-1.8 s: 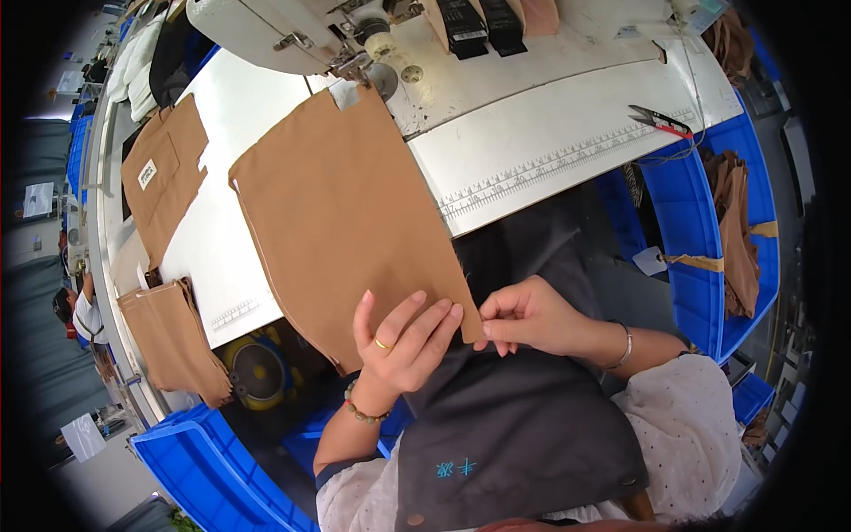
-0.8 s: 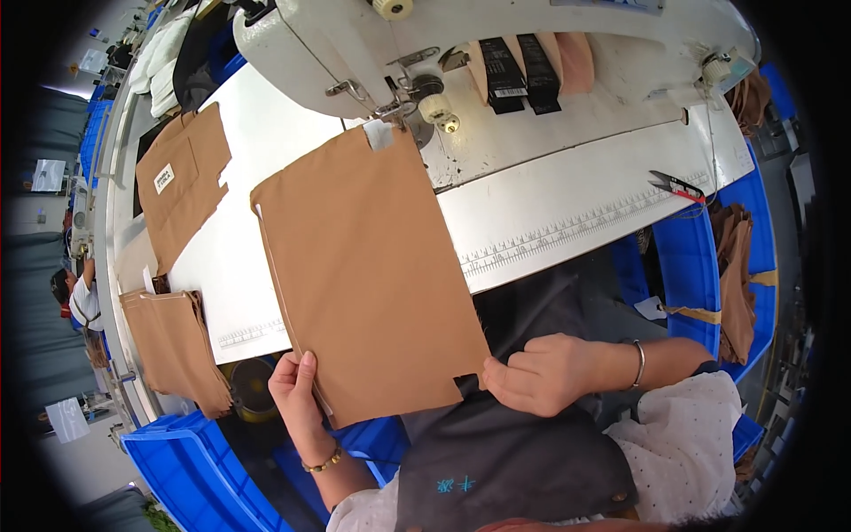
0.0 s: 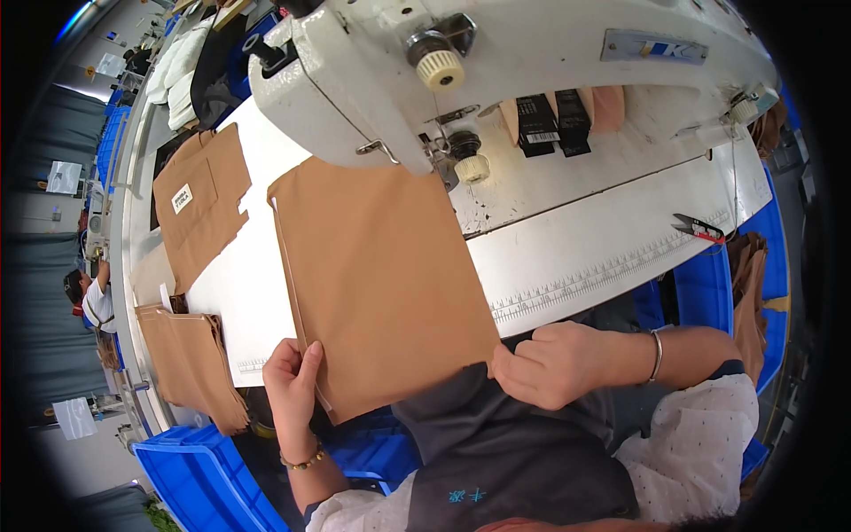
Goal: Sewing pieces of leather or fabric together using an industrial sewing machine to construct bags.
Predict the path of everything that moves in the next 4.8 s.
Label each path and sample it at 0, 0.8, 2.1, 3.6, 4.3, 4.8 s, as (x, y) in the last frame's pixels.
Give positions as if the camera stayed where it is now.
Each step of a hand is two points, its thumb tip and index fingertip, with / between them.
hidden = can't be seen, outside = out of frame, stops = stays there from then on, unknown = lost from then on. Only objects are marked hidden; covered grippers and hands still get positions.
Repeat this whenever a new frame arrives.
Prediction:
brown fabric bag lining: (382, 279) (365, 254) (317, 213) (291, 187) (351, 297) (367, 303)
left hand: (315, 342)/(314, 355) (297, 271)/(293, 291) (413, 239)/(435, 214) (375, 189)/(382, 172) (405, 226)/(391, 219) (410, 203)/(397, 201)
right hand: (512, 367)/(515, 361) (489, 300)/(482, 292) (477, 225)/(471, 221) (473, 214)/(484, 210) (457, 296)/(436, 280) (469, 276)/(453, 264)

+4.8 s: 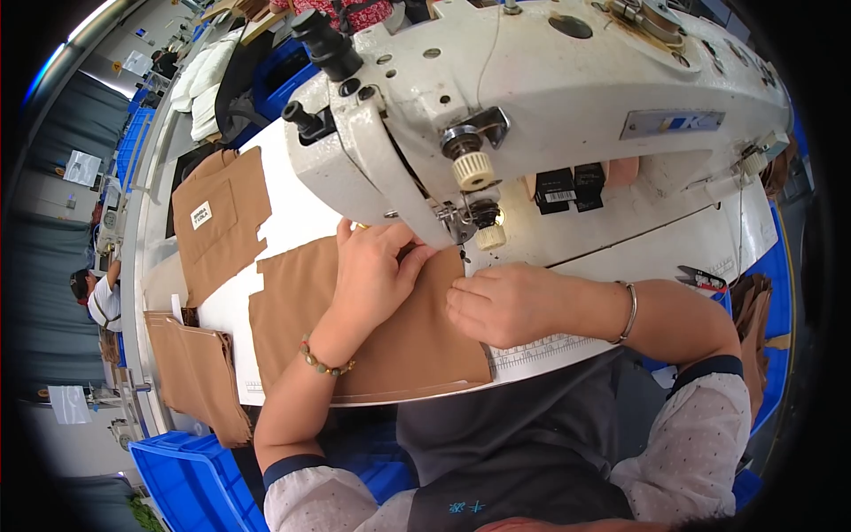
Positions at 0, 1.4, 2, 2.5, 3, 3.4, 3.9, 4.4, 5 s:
brown fabric bag lining: (379, 339) (381, 324) (382, 320) (380, 315) (388, 325) (366, 297) (368, 305) (373, 300) (366, 297)
left hand: (427, 246)/(413, 244) (439, 233)/(424, 218) (438, 232)/(426, 222) (438, 227)/(435, 209) (429, 241)/(415, 215) (475, 361)/(466, 344) (458, 371)/(461, 363) (452, 373)/(457, 363) (460, 376)/(469, 363)
right hand: (478, 319)/(463, 308) (482, 312)/(473, 303) (484, 293)/(475, 284) (483, 287)/(471, 276) (485, 303)/(484, 297) (497, 375)/(485, 365) (506, 372)/(493, 364) (501, 372)/(496, 366) (507, 376)/(515, 373)

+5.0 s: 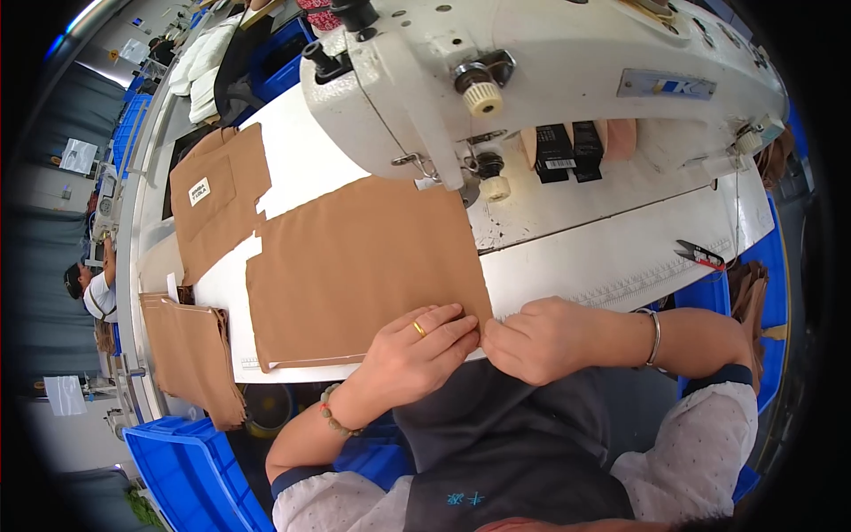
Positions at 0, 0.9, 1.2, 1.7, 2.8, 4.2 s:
brown fabric bag lining: (366, 266) (332, 225) (318, 218) (315, 219) (308, 219) (306, 217)
left hand: (460, 347)/(470, 333) (444, 262)/(452, 251) (441, 237)/(445, 227) (432, 239)/(449, 224) (425, 237)/(439, 220) (422, 224)/(442, 205)
right hand: (508, 348)/(516, 344) (487, 262)/(489, 258) (483, 238)/(487, 232) (485, 233)/(477, 222) (489, 240)/(487, 235) (492, 230)/(505, 228)

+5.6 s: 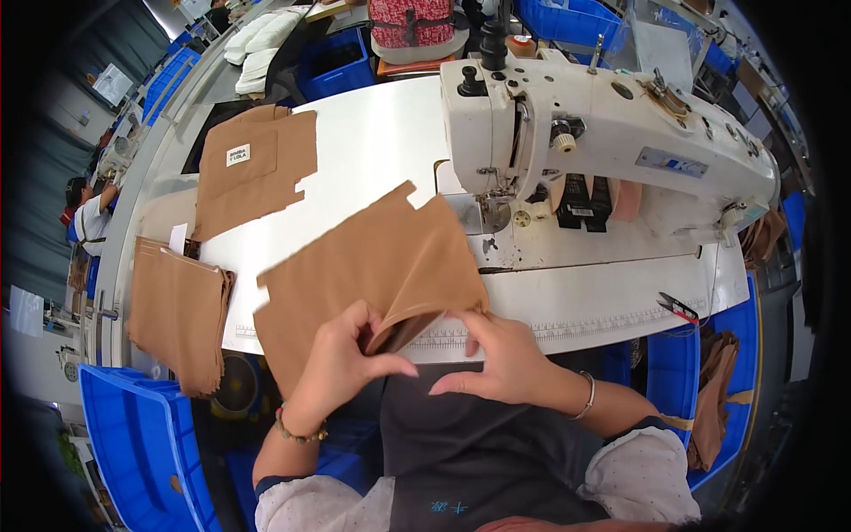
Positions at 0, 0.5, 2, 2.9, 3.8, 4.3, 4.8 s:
brown fabric bag lining: (366, 273) (395, 318) (411, 382) (401, 287) (417, 274) (434, 275) (384, 229)
left hand: (409, 356)/(372, 336) (281, 375)/(291, 364) (383, 307)/(386, 312) (458, 229)/(453, 223) (460, 212)/(456, 193) (449, 228)/(449, 206) (457, 282)/(467, 263)
right hand: (433, 394)/(446, 305) (500, 351)/(490, 333) (493, 375)/(471, 371) (482, 310)/(486, 301) (485, 293)/(491, 278) (488, 288)/(491, 273) (492, 287)/(489, 272)

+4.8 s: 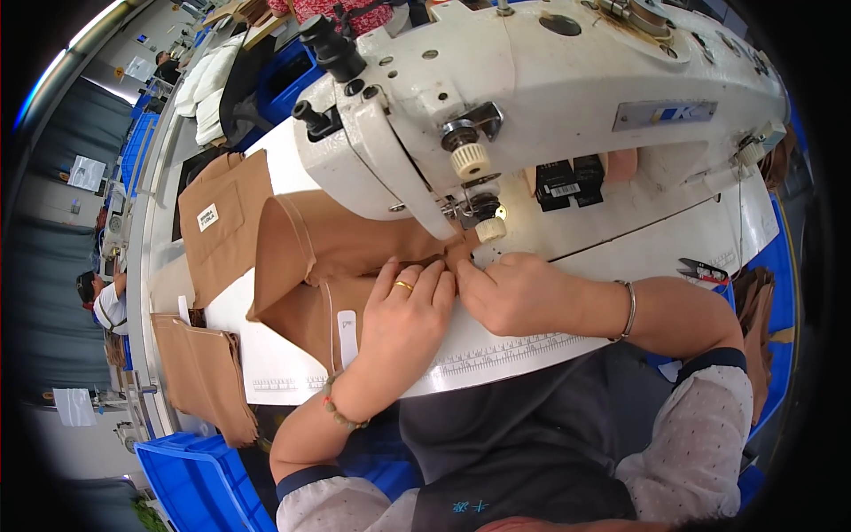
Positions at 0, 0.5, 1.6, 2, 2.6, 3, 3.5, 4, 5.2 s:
brown fabric bag lining: (348, 266) (339, 262) (324, 227) (355, 231) (228, 255) (330, 269) (341, 270) (376, 314) (356, 323)
left hand: (440, 300)/(445, 278) (443, 277)/(455, 247) (425, 220)/(425, 216) (268, 184)/(267, 184) (211, 247)/(191, 259) (407, 297)/(384, 290) (388, 297)/(388, 301) (355, 316)/(349, 317) (320, 327)/(325, 329)
right hand: (481, 295)/(474, 279) (484, 308)/(480, 289) (532, 396)/(551, 375) unknown

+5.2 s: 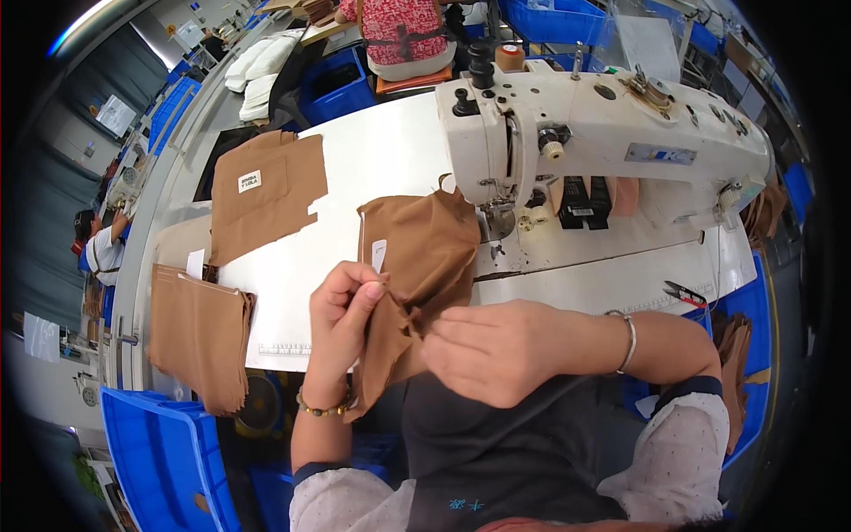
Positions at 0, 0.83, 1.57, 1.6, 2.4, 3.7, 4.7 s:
brown fabric bag lining: (415, 279) (424, 286) (421, 271) (421, 272) (390, 238) (372, 225) (421, 264)
left hand: (374, 283)/(376, 286) (471, 241)/(471, 235) (468, 227)/(466, 204) (465, 226)/(463, 206) (468, 267)/(480, 246) (465, 225)/(453, 228) (387, 259)/(392, 231)
right hand: (456, 368)/(449, 355) (502, 311)/(511, 309) (506, 296)/(517, 293) (506, 296)/(517, 292) (500, 297)/(504, 285) (496, 269)/(503, 266) (500, 305)/(492, 292)

